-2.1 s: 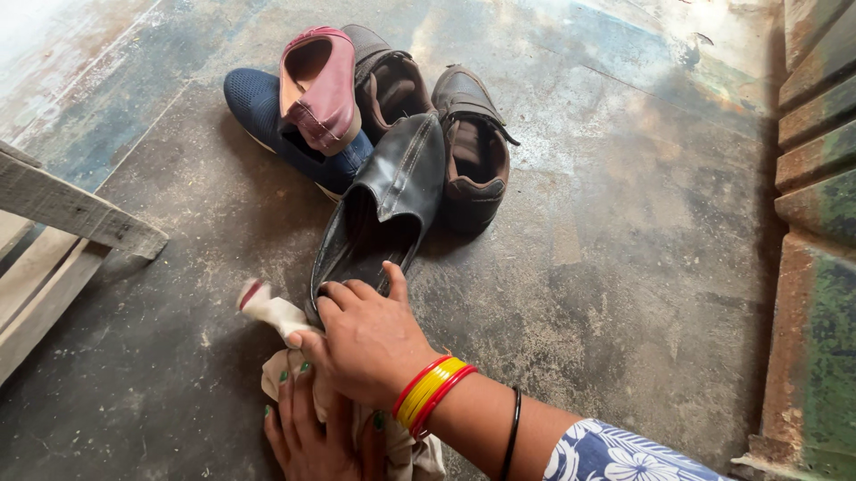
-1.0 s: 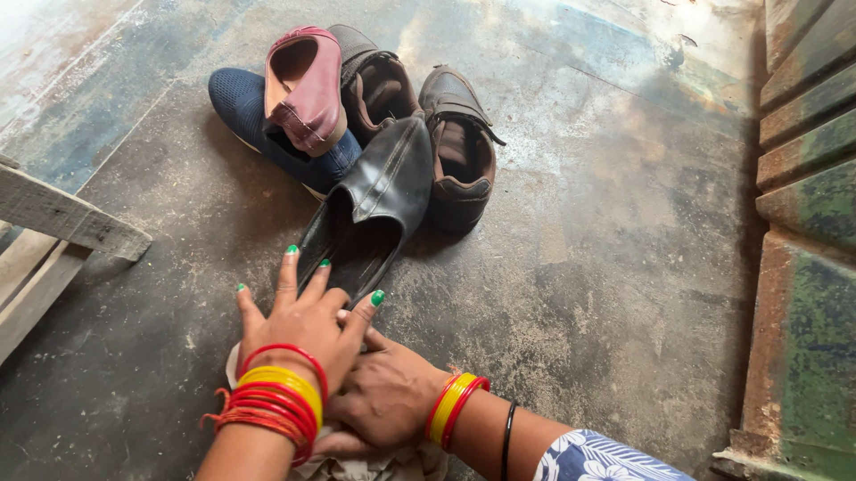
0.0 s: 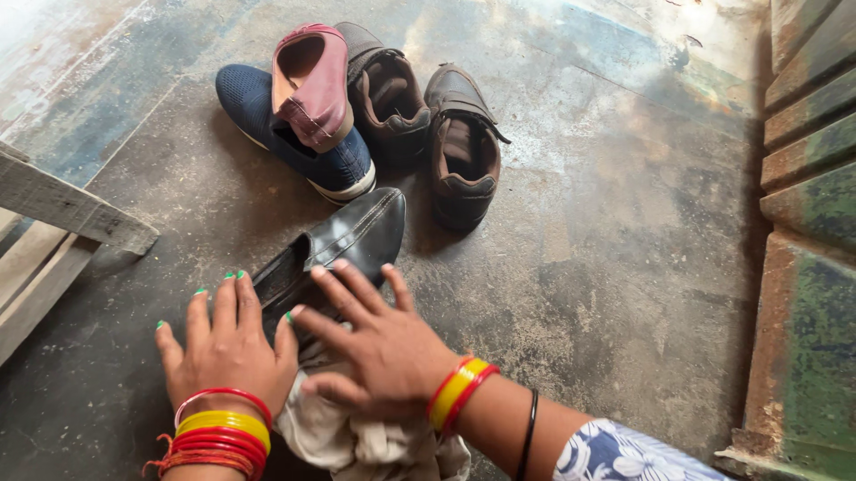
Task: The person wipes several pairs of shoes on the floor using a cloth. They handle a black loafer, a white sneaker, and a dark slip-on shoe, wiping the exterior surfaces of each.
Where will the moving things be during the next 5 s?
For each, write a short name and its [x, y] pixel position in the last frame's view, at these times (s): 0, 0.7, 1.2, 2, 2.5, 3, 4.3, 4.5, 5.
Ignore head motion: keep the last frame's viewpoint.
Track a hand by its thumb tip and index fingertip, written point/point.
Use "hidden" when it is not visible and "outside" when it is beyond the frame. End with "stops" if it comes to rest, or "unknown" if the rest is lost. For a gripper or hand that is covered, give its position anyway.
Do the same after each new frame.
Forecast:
black leather loafer: [325, 261] [259, 304] [264, 301] [259, 350] [280, 350] [267, 359] [276, 353] stops
off-white cloth with red stripe: [368, 428] [388, 330] [371, 312] [331, 297] [385, 283] [322, 310] [339, 288] [356, 282] [326, 290]
left hand: [284, 326]/[238, 277] [228, 357]/[174, 312] [279, 333]/[219, 285] [295, 386]/[228, 341] [300, 386]/[233, 341] [287, 375]/[236, 331] [294, 383]/[232, 337] stops
right hand: [312, 398]/[299, 318] [399, 363]/[365, 313] [389, 359]/[335, 292] [318, 347]/[276, 313] [392, 307]/[361, 222] [321, 344]/[268, 304] [332, 310]/[292, 285] [356, 296]/[314, 264] [335, 324]/[286, 274]

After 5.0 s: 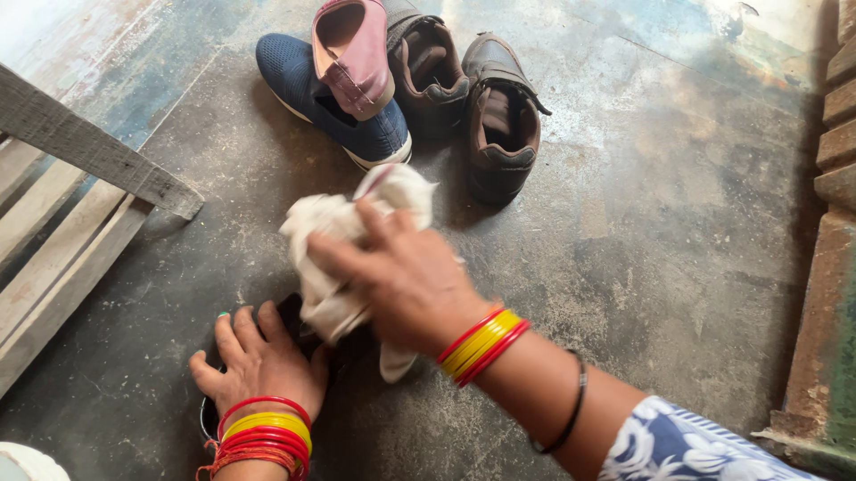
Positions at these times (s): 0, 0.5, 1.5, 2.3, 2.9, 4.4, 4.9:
black leather loafer: [301, 323] [307, 322] [308, 322] [322, 314] [266, 300] [299, 345] [280, 324]
off-white cloth with red stripe: [358, 261] [387, 258] [373, 269] [442, 316] [340, 323] [390, 375] [315, 289]
left hand: [323, 349]/[260, 302] [330, 348]/[264, 305] [329, 351]/[267, 304] [292, 308]/[226, 256] [267, 313]/[221, 266] [270, 291]/[205, 257] [292, 296]/[238, 266]
right hand: [366, 295]/[321, 243] [383, 270]/[345, 236] [377, 284]/[330, 248] [429, 311]/[399, 272] [347, 342]/[307, 258] [383, 384]/[339, 322] [316, 310]/[280, 206]

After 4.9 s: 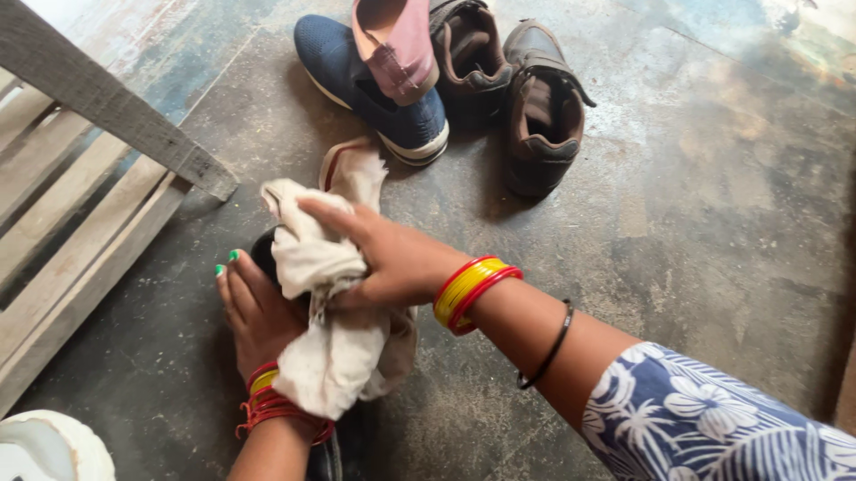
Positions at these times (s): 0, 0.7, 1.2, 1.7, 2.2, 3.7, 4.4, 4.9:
black leather loafer: [297, 314] [330, 349] [314, 332] [311, 396] [303, 399] [297, 355] [260, 337] [290, 349]
off-white cloth with red stripe: [337, 281] [439, 296] [378, 293] [428, 291] [356, 350] [383, 342] [327, 311] [372, 342]
left hand: [309, 286]/[257, 254] [296, 315]/[302, 260] [289, 319]/[274, 274] [332, 350]/[343, 281] [272, 341]/[211, 283] [240, 324]/[227, 312] [238, 328]/[221, 317] [234, 330]/[220, 322]
right hand: [337, 302]/[304, 194] [430, 300]/[383, 252] [373, 303]/[354, 224] [429, 292]/[398, 233] [356, 369]/[333, 315] [381, 338]/[386, 303] [307, 326]/[294, 296] [364, 334]/[360, 297]

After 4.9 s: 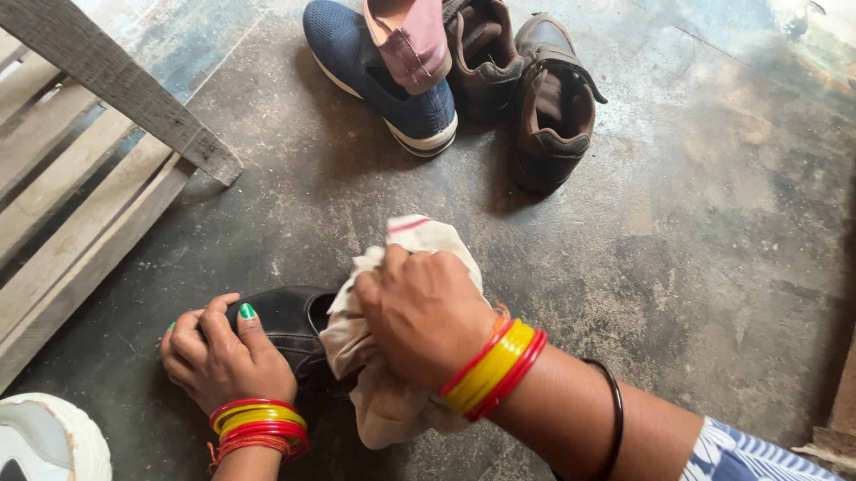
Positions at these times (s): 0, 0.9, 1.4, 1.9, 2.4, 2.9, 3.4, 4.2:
black leather loafer: [305, 337] [302, 336] [273, 337] [294, 338] [276, 306] [284, 326] [288, 310] [305, 329]
off-white cloth with red stripe: [391, 331] [376, 316] [328, 303] [366, 309] [354, 316] [350, 306] [370, 319] [394, 323]
left hand: [250, 315]/[237, 307] [265, 308]/[258, 289] [266, 307]/[254, 289] [267, 305]/[261, 288] stops
right hand: [383, 324]/[380, 286] [371, 305]/[368, 278] [315, 323]/[281, 287] [362, 309]/[355, 276] [349, 329]/[324, 295] [342, 313]/[326, 280] [359, 321]/[338, 275] [380, 313]/[387, 288]

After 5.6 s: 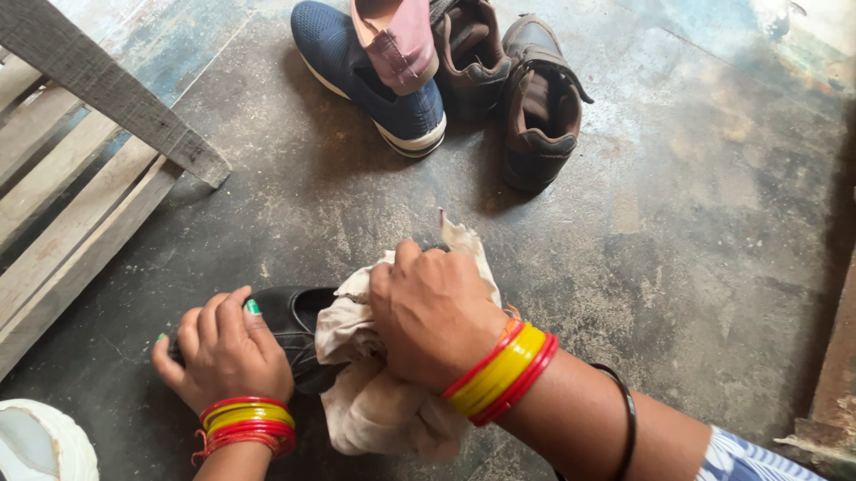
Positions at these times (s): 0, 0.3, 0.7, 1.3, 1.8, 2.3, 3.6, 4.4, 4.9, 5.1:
black leather loafer: [305, 337] [299, 349] [322, 358] [355, 411] [358, 375] [374, 388] [414, 394] [322, 359] [373, 342] [369, 341]
off-white cloth with red stripe: [395, 345] [380, 312] [383, 304] [343, 277] [354, 271] [319, 270] [324, 351] [358, 305] [406, 238] [387, 230]
left hand: [253, 314]/[244, 296] [250, 350]/[224, 330] [306, 325]/[299, 308] [300, 345]/[300, 322] [328, 353]/[279, 348] [289, 310]/[245, 234] [250, 300]/[248, 290] [281, 346]/[260, 331] [311, 360]/[303, 350] [352, 345]/[303, 296]
right hand: [396, 322]/[406, 288] [362, 321]/[359, 288] [362, 308]/[351, 269] [340, 274]/[308, 231] [361, 318]/[345, 234] [347, 318]/[295, 218] [334, 355]/[299, 286] [372, 339]/[319, 274] [430, 245]/[401, 179] [412, 280]/[366, 206]

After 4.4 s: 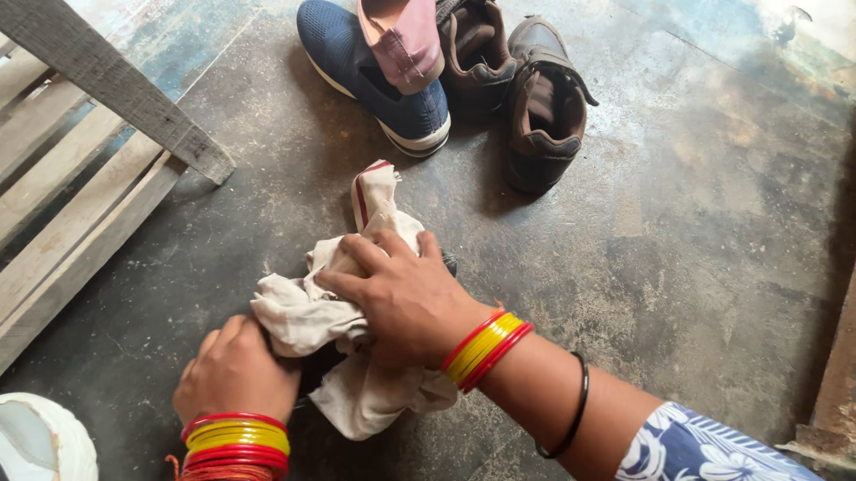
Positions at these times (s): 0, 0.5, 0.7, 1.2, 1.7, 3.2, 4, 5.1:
black leather loafer: [321, 361] [373, 345] [369, 343] [376, 341] [382, 330] [358, 318] [362, 319] [370, 318]
off-white cloth with red stripe: [358, 307] [408, 241] [389, 233] [384, 239] [414, 225] [395, 190] [380, 191] [402, 202]
left hand: [280, 348]/[260, 333] [310, 362]/[302, 352] [352, 347]/[303, 298] [421, 382]/[343, 275] [409, 378]/[354, 277] [398, 351]/[316, 266] [405, 355]/[314, 259] [410, 355]/[320, 261]
right hand: [372, 342]/[320, 276] [432, 248]/[404, 182] [414, 284]/[368, 208] [402, 252]/[364, 218] [431, 315]/[369, 253] [405, 244]/[356, 192] [390, 247]/[359, 192] [396, 256]/[376, 211]

